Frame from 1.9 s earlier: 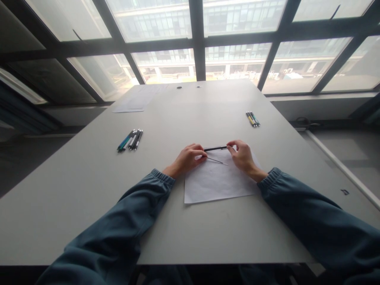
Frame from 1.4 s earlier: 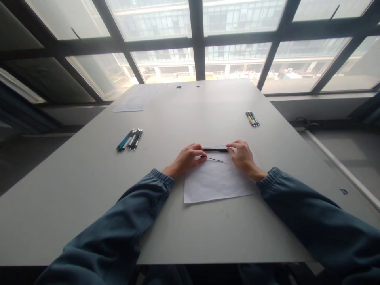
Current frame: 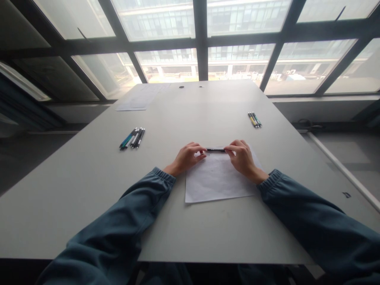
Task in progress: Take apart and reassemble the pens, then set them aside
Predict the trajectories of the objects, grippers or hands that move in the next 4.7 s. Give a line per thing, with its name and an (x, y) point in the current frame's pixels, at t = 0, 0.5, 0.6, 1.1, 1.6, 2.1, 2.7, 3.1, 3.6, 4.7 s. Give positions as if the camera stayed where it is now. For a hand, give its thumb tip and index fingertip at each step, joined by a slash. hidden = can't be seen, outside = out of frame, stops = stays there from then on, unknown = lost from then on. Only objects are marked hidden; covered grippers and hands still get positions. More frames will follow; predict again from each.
thin ink refill: (216, 151) (214, 149) (216, 148) (224, 141) (225, 138) (226, 138) (224, 140) (223, 140) (221, 146) (216, 148)
left hand: (205, 155)/(207, 153) (205, 156)/(205, 153) (205, 154)/(204, 150) (198, 142)/(197, 145) (204, 149)/(203, 150) (207, 154)/(203, 153) (205, 154)/(206, 153) (206, 153)/(206, 154) (203, 144)/(201, 144) (207, 148)/(206, 149)
right hand: (226, 149)/(223, 151) (226, 149)/(223, 151) (226, 148)/(223, 150) (229, 148)/(223, 148) (226, 148)/(220, 142) (227, 147)/(221, 143) (225, 148)/(219, 146) (227, 148)/(220, 146) (225, 148)/(221, 149) (223, 150)/(219, 151)

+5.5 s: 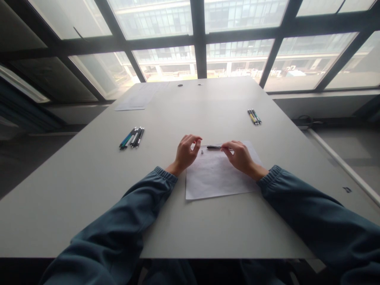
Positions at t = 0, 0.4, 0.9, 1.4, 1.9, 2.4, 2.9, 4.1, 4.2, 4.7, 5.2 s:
black pen (barrel): (219, 147) (219, 147) (219, 147) (219, 147) (219, 147) (219, 147) (219, 147) (225, 142) stops
thin ink refill: (217, 146) (219, 145) (218, 145) (215, 146) (214, 147) (214, 151) (210, 142) (200, 134) (198, 134) (201, 137) (203, 139)
left hand: (200, 141)/(202, 143) (205, 153)/(203, 153) (205, 146)/(204, 145) (207, 149)/(206, 145) (208, 150)/(209, 148) (211, 153)/(212, 151) (204, 143)/(205, 144) (194, 137)/(195, 138) (192, 136)/(193, 137) (195, 139)/(196, 139) (197, 140)/(197, 140)
right hand: (223, 148)/(221, 150) (224, 146)/(222, 149) (225, 147)/(223, 149) (223, 149)/(221, 151) (222, 149)/(220, 152) (221, 151)/(219, 154) (231, 142)/(224, 136) (229, 144)/(224, 143) stops

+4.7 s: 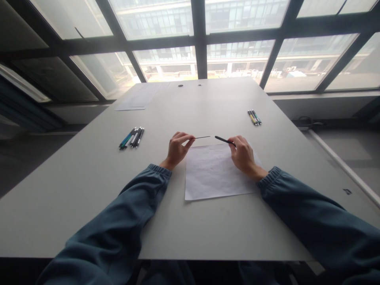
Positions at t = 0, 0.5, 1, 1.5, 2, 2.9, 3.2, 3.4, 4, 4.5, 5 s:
black pen (barrel): (227, 142) (226, 143) (220, 148) stops
thin ink refill: (201, 137) (203, 140) (205, 146) hidden hidden hidden hidden hidden hidden hidden hidden
left hand: (195, 139)/(196, 140) (196, 140)/(197, 141) (204, 147)/(204, 148) (206, 150)/(206, 142) (205, 148)/(204, 145) (206, 149)/(205, 148) (206, 149)/(206, 148) (206, 149)/(205, 149) (208, 152)/(205, 141) (204, 146)/(201, 152) (205, 148)/(205, 148)
right hand: (231, 145)/(226, 143) (230, 145)/(226, 144) (224, 149)/(220, 148) (223, 150)/(218, 150) stops

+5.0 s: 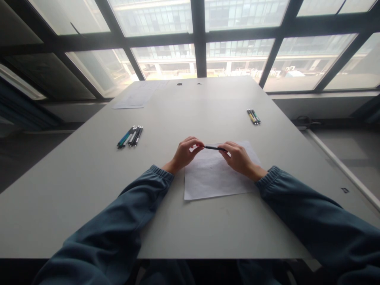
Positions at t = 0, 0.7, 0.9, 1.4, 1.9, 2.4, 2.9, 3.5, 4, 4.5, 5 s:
black pen (barrel): (217, 148) (217, 148) (217, 148) (216, 148) (217, 149) (217, 148) (217, 149) (217, 149) (216, 147) (231, 144) (236, 149)
small silver pen tip: (204, 146) (203, 146) (203, 146) (204, 147) (204, 147) hidden hidden hidden hidden (217, 155) (225, 163)
right hand: (220, 151)/(217, 150) (220, 151)/(216, 150) (220, 151)/(216, 150) (220, 151)/(216, 150) (220, 151)/(216, 150) (220, 151)/(216, 151) (220, 151)/(216, 150) (220, 151)/(216, 151) (219, 152)/(218, 146) (238, 133)/(236, 138) (250, 129)/(239, 145)

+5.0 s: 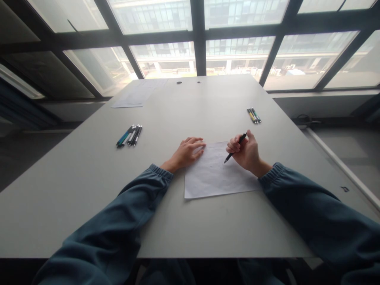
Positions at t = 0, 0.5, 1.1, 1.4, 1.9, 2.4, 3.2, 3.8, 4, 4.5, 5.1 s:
black pen (barrel): (236, 147) (236, 148) (231, 142) (235, 147) (228, 157) (226, 159) (225, 158) (236, 152) (229, 146) (225, 147) (220, 150)
small silver pen tip: (225, 162) (226, 163) (212, 141) (215, 144) (210, 163) (211, 167) (211, 167) (233, 136) (243, 134) (238, 134) (224, 131)
white sheet of paper: (219, 169) (219, 169) (223, 171) (229, 174) stops
left hand: (203, 151)/(206, 146) (203, 151)/(207, 146) (205, 157)/(208, 149) (205, 159)/(212, 152) (208, 162)/(214, 152) (209, 160)/(215, 151) (209, 160)/(214, 151) (207, 160)/(214, 149) (206, 152)/(212, 145) (213, 167)/(222, 156) (212, 156)/(212, 152)
right hand: (250, 127)/(239, 144) (247, 128)/(238, 142) (238, 133)/(224, 141) (225, 142)/(222, 144) (211, 159)/(217, 162) (211, 164)/(218, 164) (212, 164)/(217, 164) (228, 143)/(224, 141) (223, 152)/(226, 132) (221, 147)/(222, 132) (216, 152)/(215, 135)

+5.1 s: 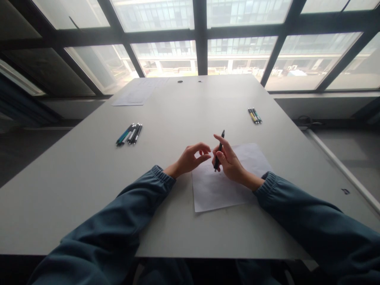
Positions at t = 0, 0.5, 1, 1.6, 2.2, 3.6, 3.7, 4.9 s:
black pen (barrel): (220, 150) (202, 143) (200, 143) (203, 136) (268, 113) (257, 115) stops
small silver pen tip: (224, 131) (186, 134) (183, 134) (186, 131) hidden hidden hidden hidden
left hand: (212, 156)/(212, 152) (197, 138)/(198, 138) (194, 137)/(191, 142) (189, 136)/(194, 138) (187, 131)/(195, 140) (192, 134)/(197, 142) (192, 134)/(198, 142) (191, 146)/(196, 138)
right hand: (216, 152)/(215, 135) (213, 153)/(213, 150) (216, 152)/(215, 154) (222, 146)/(221, 151) (275, 117)/(271, 121) (262, 122)/(262, 125) (262, 122)/(262, 125) (258, 127)/(256, 131)

